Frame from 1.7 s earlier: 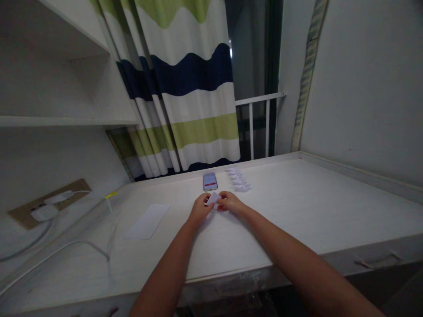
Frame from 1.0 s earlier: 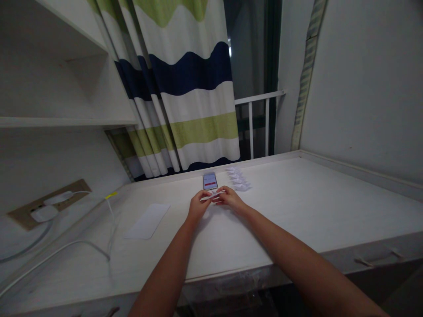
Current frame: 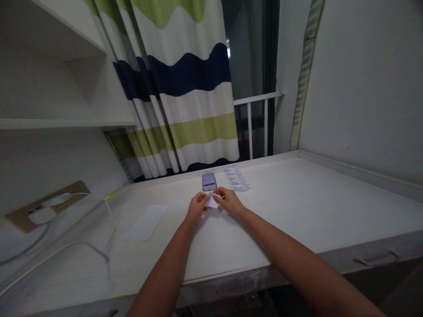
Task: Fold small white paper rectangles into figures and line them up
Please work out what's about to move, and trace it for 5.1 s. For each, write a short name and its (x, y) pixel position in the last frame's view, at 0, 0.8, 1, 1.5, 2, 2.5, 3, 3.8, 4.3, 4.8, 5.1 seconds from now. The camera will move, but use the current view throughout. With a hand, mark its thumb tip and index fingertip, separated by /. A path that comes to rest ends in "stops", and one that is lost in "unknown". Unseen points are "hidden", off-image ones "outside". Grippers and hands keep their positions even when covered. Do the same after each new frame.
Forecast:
folded white paper: (212, 202) (211, 204) (210, 204) (211, 203) (213, 200) (212, 196) (211, 194) stops
left hand: (212, 196)/(207, 199) (211, 196)/(210, 198) (211, 197)/(209, 199) (210, 195)/(210, 197) (214, 198)/(213, 197) (214, 200)/(211, 196) (211, 197)/(207, 189) (209, 195)/(207, 190) (209, 195)/(209, 193) stops

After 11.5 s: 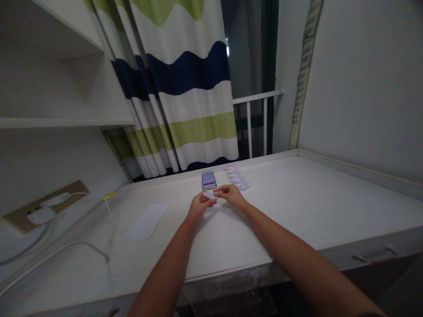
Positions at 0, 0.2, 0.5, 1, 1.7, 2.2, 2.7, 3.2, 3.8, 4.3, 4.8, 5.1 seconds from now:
left hand: (216, 200)/(213, 195) (215, 199)/(213, 197) (215, 199)/(214, 197) (207, 191)/(211, 197) (208, 192)/(212, 196) (217, 200)/(217, 196) (216, 199)/(212, 193) (216, 200)/(212, 194) (210, 198)/(210, 194) (211, 196)/(210, 194) (216, 204)/(210, 191) (218, 204)/(216, 202)

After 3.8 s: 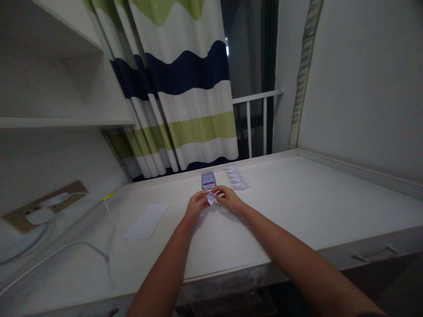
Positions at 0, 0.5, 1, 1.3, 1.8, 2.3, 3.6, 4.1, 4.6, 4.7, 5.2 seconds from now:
left hand: (210, 198)/(210, 194) (210, 196)/(210, 194) (216, 204)/(210, 191) (218, 204)/(216, 202) (219, 206)/(217, 206) (220, 205)/(218, 210) (216, 199)/(214, 199) stops
right hand: (214, 198)/(211, 193) (216, 198)/(211, 196) (212, 198)/(212, 197) (212, 199)/(212, 198) (213, 201)/(214, 201) stops

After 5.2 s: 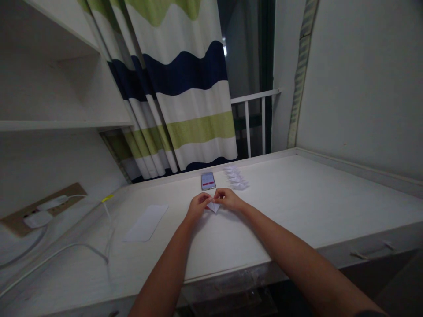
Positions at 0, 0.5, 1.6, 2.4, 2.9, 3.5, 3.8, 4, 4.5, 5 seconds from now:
folded white paper: (213, 206) (213, 200) (210, 192) stops
left hand: (214, 199)/(212, 200) (209, 194)/(207, 196) (209, 195)/(200, 195) (211, 198)/(210, 196) (211, 199)/(211, 198) (211, 199)/(211, 197) (211, 198)/(210, 195) (211, 198)/(208, 192) stops
right hand: (212, 201)/(216, 202) (213, 195)/(217, 195) (217, 187)/(221, 188) (213, 198)/(212, 195) (214, 199)/(213, 198) (213, 199)/(210, 196) (213, 198)/(211, 195) (214, 197)/(213, 195) (214, 199)/(214, 196) (215, 200)/(215, 198)

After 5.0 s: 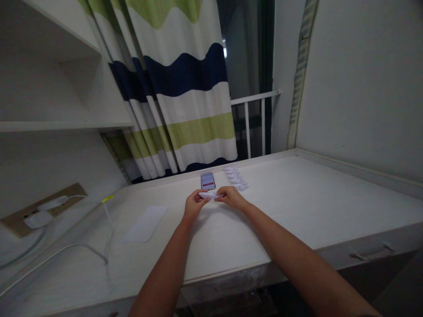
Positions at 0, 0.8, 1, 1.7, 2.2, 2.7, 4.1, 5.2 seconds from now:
right hand: (215, 201)/(215, 199) (214, 198)/(215, 193) (213, 197)/(215, 192) (215, 197)/(215, 192) (217, 195)/(217, 191) (214, 197)/(216, 192) (216, 190)/(219, 194) (212, 198)/(211, 191)

